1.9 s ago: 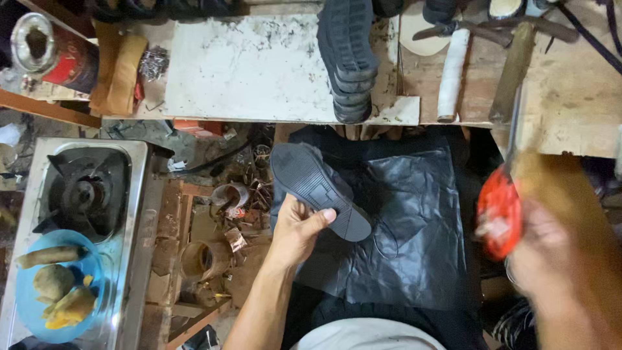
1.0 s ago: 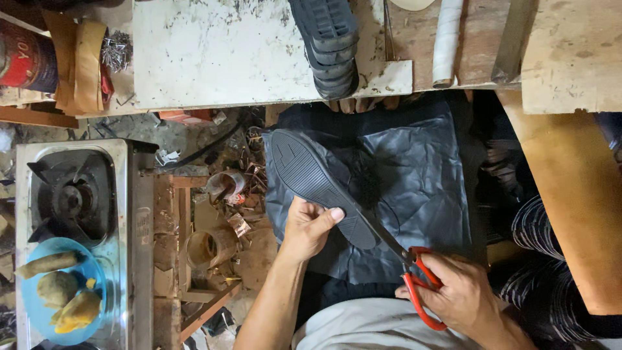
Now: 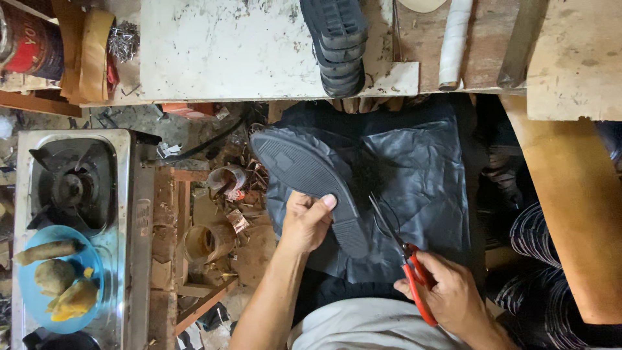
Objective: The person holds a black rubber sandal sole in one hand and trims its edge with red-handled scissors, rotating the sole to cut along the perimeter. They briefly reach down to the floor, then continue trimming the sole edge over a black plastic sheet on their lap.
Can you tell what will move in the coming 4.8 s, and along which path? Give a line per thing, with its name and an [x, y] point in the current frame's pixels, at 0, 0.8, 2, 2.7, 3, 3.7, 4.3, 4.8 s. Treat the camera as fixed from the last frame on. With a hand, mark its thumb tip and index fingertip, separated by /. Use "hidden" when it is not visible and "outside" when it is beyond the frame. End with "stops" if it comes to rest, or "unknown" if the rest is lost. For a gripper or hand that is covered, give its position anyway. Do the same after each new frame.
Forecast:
red-handled scissors: [405, 253] [398, 261] [403, 262] [395, 258] [392, 258] [394, 252] [395, 255] [394, 242]
black rubber sandal sole: [319, 183] [332, 192] [353, 202] [348, 206] [341, 202] [343, 214] [346, 219] [351, 222]
left hand: [330, 203]/[329, 184] [342, 211]/[340, 189] [353, 214]/[353, 192] [348, 213]/[348, 194] [343, 213]/[342, 193] [334, 217]/[338, 197] [340, 224]/[344, 202] [343, 227]/[350, 200]
right hand: [397, 284]/[408, 263] [389, 292]/[402, 273] [395, 285]/[405, 282] [387, 282]/[399, 269] [385, 287]/[398, 261] [381, 285]/[399, 250] [381, 288]/[401, 258] [377, 277]/[400, 241]

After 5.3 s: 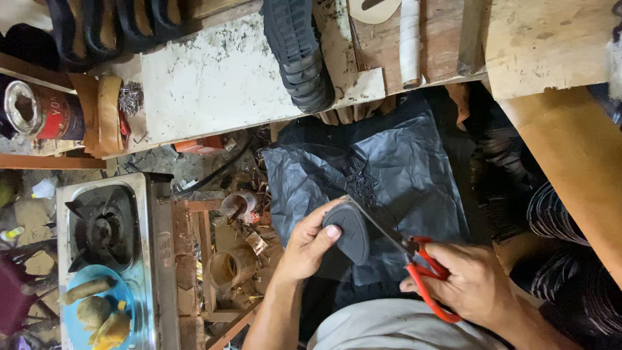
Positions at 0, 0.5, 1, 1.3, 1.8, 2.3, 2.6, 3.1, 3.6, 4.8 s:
red-handled scissors: [409, 249] [406, 240] [420, 250] [431, 262] [443, 269] [419, 205] [403, 233] [408, 250] [411, 256] [416, 259]
black rubber sandal sole: [350, 233] [352, 238] [354, 243] [347, 248] [348, 254] [353, 225] [344, 228] [312, 212] [307, 216] [330, 226]
left hand: [338, 231]/[344, 204] [342, 234]/[352, 209] [346, 241]/[357, 216] [339, 248]/[351, 227] [345, 262]/[361, 240] [362, 309]/[381, 286] [331, 234]/[332, 217] [308, 216]/[308, 201] [308, 222]/[305, 206] [333, 238]/[332, 219]
right hand: [405, 283]/[416, 245] [398, 282]/[415, 236] [416, 296]/[432, 245] [433, 298]/[443, 257] [453, 303]/[459, 272] [395, 244]/[401, 227] [389, 264]/[399, 242] [405, 291]/[417, 243] [412, 295]/[423, 262] [414, 299]/[425, 263]

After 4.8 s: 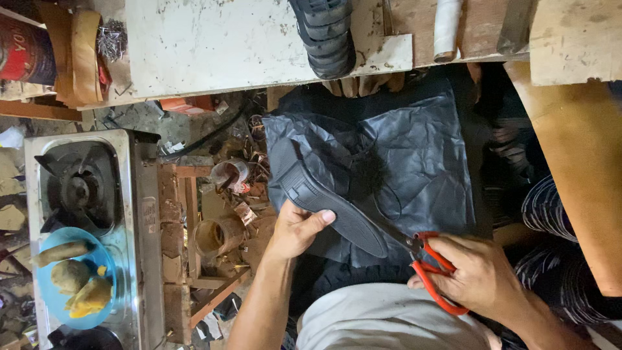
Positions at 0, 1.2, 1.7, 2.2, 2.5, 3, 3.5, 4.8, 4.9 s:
red-handled scissors: [414, 245] [408, 251] [407, 250] [402, 250] [391, 239] [388, 238] [395, 233] [414, 232] [413, 221]
black rubber sandal sole: [328, 204] [340, 211] [359, 228] [350, 217] [363, 240] [358, 240] [328, 182] [338, 202] [340, 203]
left hand: [331, 217]/[331, 198] [342, 213]/[341, 192] [360, 219]/[357, 193] [340, 197]/[340, 179] [357, 217]/[356, 194] [355, 219]/[354, 198] [309, 187]/[321, 163] [327, 209]/[336, 189] [329, 208]/[338, 185]
right hand: [408, 284]/[423, 250] [403, 286]/[417, 255] [403, 281]/[414, 268] [401, 277]/[398, 251] [389, 263]/[394, 238] [387, 260]/[395, 247] [391, 269]/[404, 248] [402, 271]/[426, 238] [399, 265]/[419, 223]

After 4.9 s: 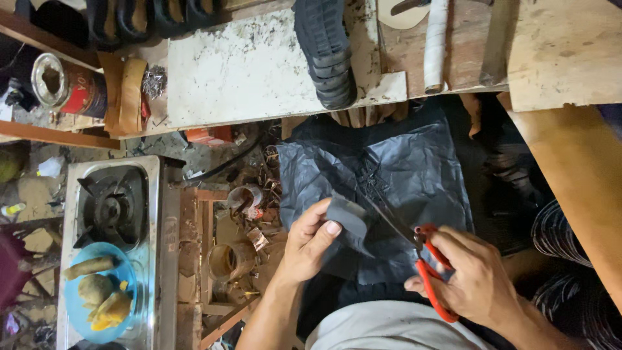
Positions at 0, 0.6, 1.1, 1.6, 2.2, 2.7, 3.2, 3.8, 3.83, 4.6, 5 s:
red-handled scissors: [418, 239] [420, 256] [440, 272] [448, 243] [406, 222] [421, 224] [429, 239] [443, 258] [444, 259] [444, 239] [420, 239]
black rubber sandal sole: [347, 222] [356, 234] [348, 240] [331, 231] [358, 241] [344, 244] [334, 272] [326, 291] [327, 292] [286, 190] [270, 95]
left hand: [337, 226]/[345, 205] [340, 238]/[350, 217] [336, 247]/[353, 219] [338, 271]/[332, 188] [330, 210]/[368, 210] [332, 211]/[363, 212] [349, 241]/[372, 245] [351, 269]/[368, 282] [352, 271]/[365, 278] [283, 202]/[279, 164] [218, 117]/[214, 104]
right hand: [405, 283]/[424, 241] [412, 303]/[430, 253] [448, 306]/[457, 263] [441, 281]/[456, 250] [398, 251]/[423, 221] [418, 259]/[438, 223] [434, 273]/[446, 228] [465, 288]/[470, 258] [466, 288]/[471, 256] [449, 267]/[457, 238] [425, 263]/[433, 243]

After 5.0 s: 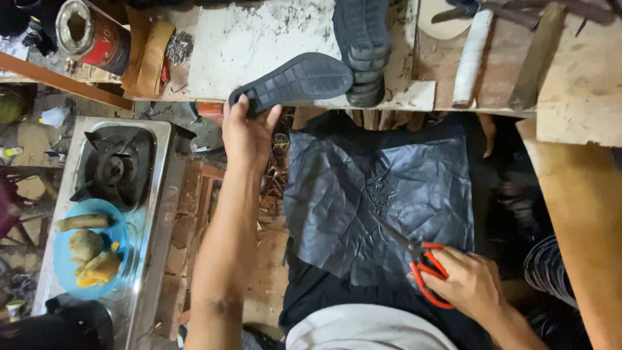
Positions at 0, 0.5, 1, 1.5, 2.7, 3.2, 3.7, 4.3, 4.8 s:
red-handled scissors: [415, 251] [415, 248] [416, 246] [420, 243] [417, 260] [407, 271] [403, 269] [401, 272] [398, 272]
black rubber sandal sole: [294, 83] [308, 76] [284, 47] [281, 51] stops
black rubber sandal sole: [363, 19] [363, 19] [363, 19] [348, 7] [318, 182] [336, 194] [335, 203] [331, 202] [345, 219]
left hand: [238, 95]/[236, 81] [277, 114]/[280, 104] [276, 81]/[257, 71] [421, 56]/[387, 41] [341, 211]/[341, 189] [347, 230]/[348, 202] [351, 224]/[356, 207] [341, 223]/[342, 199] [356, 243]/[363, 224]
right hand: [417, 275]/[428, 257] [417, 274]/[422, 258] [418, 270]/[427, 253] [420, 267]/[424, 252] [405, 296]/[422, 267] [394, 305]/[411, 275] [393, 302]/[413, 278] [390, 311]/[404, 286] [384, 302]/[405, 279]

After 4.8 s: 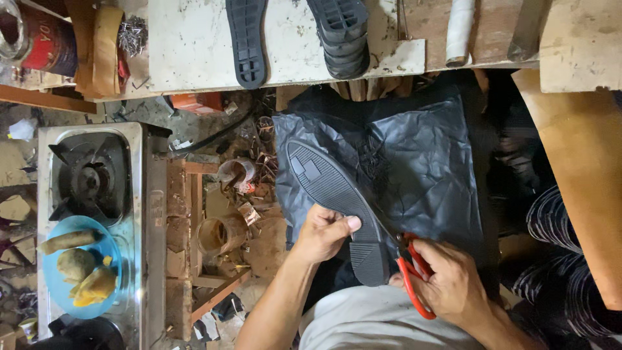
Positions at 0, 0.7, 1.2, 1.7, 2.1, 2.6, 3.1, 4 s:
red-handled scissors: [402, 246] [407, 247] [403, 231] [402, 237] [404, 238] [406, 243] [405, 236] [409, 234]
left hand: [357, 223]/[362, 203] [340, 198]/[335, 176] [358, 216]/[354, 189] [354, 212]/[352, 191] [354, 214]/[353, 194] [353, 215]/[352, 193] [357, 221]/[358, 199] [349, 212]/[349, 181]
right hand: [392, 278]/[410, 253] [394, 269]/[415, 262] [387, 267]/[413, 226] [384, 270]/[410, 236] [388, 272]/[412, 235] [394, 274]/[414, 244] [394, 272]/[414, 234] [399, 268]/[417, 239]

